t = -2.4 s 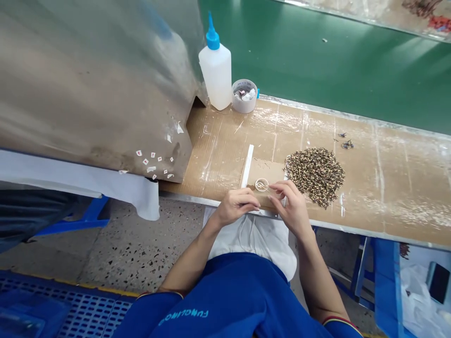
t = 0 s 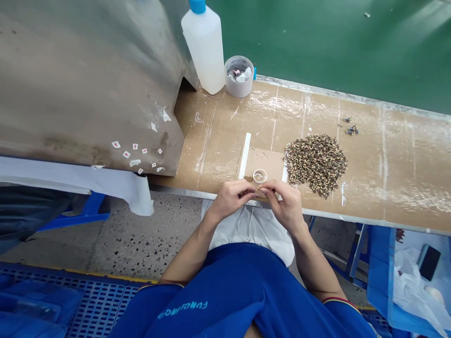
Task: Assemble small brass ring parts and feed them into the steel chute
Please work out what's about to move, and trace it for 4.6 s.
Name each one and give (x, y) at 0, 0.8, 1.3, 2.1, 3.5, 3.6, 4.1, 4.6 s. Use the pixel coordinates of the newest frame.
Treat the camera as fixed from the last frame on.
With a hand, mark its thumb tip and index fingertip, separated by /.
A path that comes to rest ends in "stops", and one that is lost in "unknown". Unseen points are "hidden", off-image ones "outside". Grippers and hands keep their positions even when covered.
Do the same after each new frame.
small brass ring: hidden hidden hidden (304, 187) (263, 193) (261, 192) (258, 196) (257, 199)
right hand: (263, 187)/(258, 192) (284, 175)/(285, 164) (293, 188)/(288, 180) (308, 192)/(300, 190) (263, 194)/(261, 194) (260, 194)/(259, 195) (257, 198)/(259, 202) (256, 201)/(257, 206)

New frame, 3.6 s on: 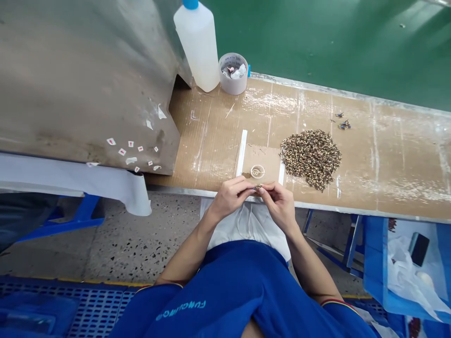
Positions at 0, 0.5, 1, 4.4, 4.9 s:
left hand: (255, 189)/(257, 190) (257, 193)/(253, 195) (255, 193)/(251, 199) unknown
right hand: (259, 189)/(258, 190) (255, 193)/(258, 197) (255, 196)/(256, 201) (351, 160)/(342, 160) (352, 160)/(342, 161)

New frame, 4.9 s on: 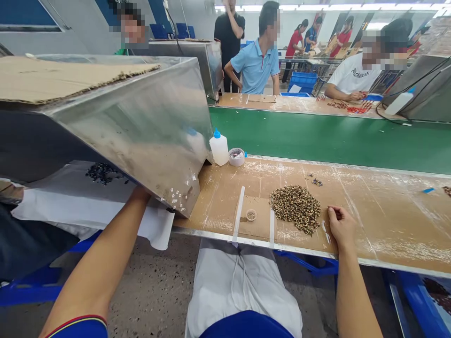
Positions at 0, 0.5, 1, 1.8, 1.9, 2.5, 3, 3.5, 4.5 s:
thin applicator stick: hidden hidden hidden (330, 213) (331, 213) (266, 217) (262, 216) (253, 214) (249, 213)
small dark metal stem: hidden hidden (215, 227) (237, 219) (239, 217) (239, 219) (235, 219) (249, 225) (247, 222)
right hand: (329, 206)/(326, 208) (330, 209)/(330, 212) (329, 210)/(332, 212) (330, 209)/(332, 210) (332, 207)/(334, 209) (268, 215)/(266, 217) (266, 217)/(264, 217) (257, 214)/(254, 216) (253, 211)/(249, 217)

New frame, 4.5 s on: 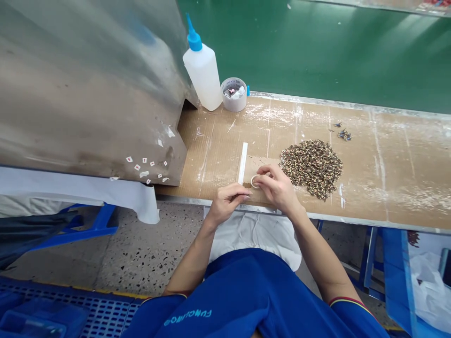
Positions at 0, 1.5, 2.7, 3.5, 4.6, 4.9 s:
thin applicator stick: (254, 181) (258, 190) (257, 190) (257, 182) (253, 191) (260, 179)
right hand: (259, 179)/(253, 185) (264, 186)/(260, 188) (264, 189)/(259, 191) (262, 180)/(258, 184) (261, 190)/(255, 194) (266, 182)/(260, 180)

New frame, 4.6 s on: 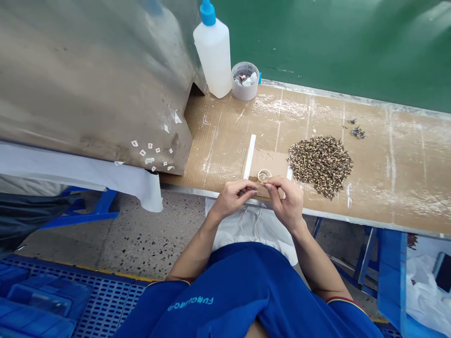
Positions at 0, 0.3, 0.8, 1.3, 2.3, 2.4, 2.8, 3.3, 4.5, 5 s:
thin applicator stick: (261, 185) (268, 173) hidden hidden hidden hidden hidden hidden hidden (363, 179)
small dark metal stem: (256, 190) (256, 189) (257, 189) (256, 190) (262, 196) (262, 197) (261, 198) (261, 197) (366, 127) hidden
small brass ring: hidden hidden hidden (303, 188) (266, 196) (266, 196) (263, 197) (263, 196) (366, 127) hidden
left hand: (257, 191)/(258, 191) (257, 190)/(257, 191) (258, 191)/(257, 191) (256, 191)/(257, 191) (265, 197)/(261, 199) (264, 197)/(261, 201) (262, 197)/(259, 202) (261, 197)/(260, 200) (102, 127)/(96, 122) unknown
right hand: (269, 184)/(263, 188) (274, 177)/(268, 175) (302, 186)/(301, 177) (306, 188)/(302, 192) (266, 197)/(267, 199) (266, 199)/(267, 202) (264, 198)/(265, 203) (265, 197)/(265, 200) (367, 126)/(369, 128) (369, 173)/(363, 174)

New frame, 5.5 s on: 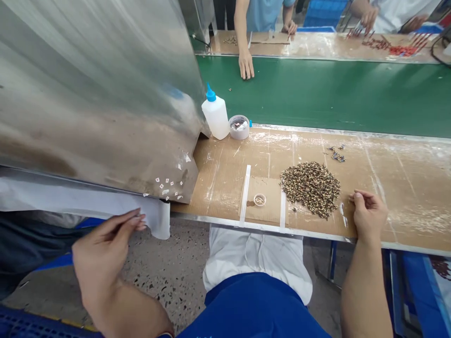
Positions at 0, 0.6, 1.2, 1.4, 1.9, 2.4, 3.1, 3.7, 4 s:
thin applicator stick: (350, 196) (324, 206) (260, 200) (257, 199) (258, 199) (259, 198) (257, 197) (266, 206) (260, 209)
right hand: (353, 191)/(353, 193) (330, 203)/(329, 203) (263, 200)/(260, 203) (262, 199)/(259, 199) (263, 200)/(259, 203) (261, 196)/(258, 200) (260, 195)/(257, 201) (271, 204)/(269, 206) (265, 206)/(263, 210)

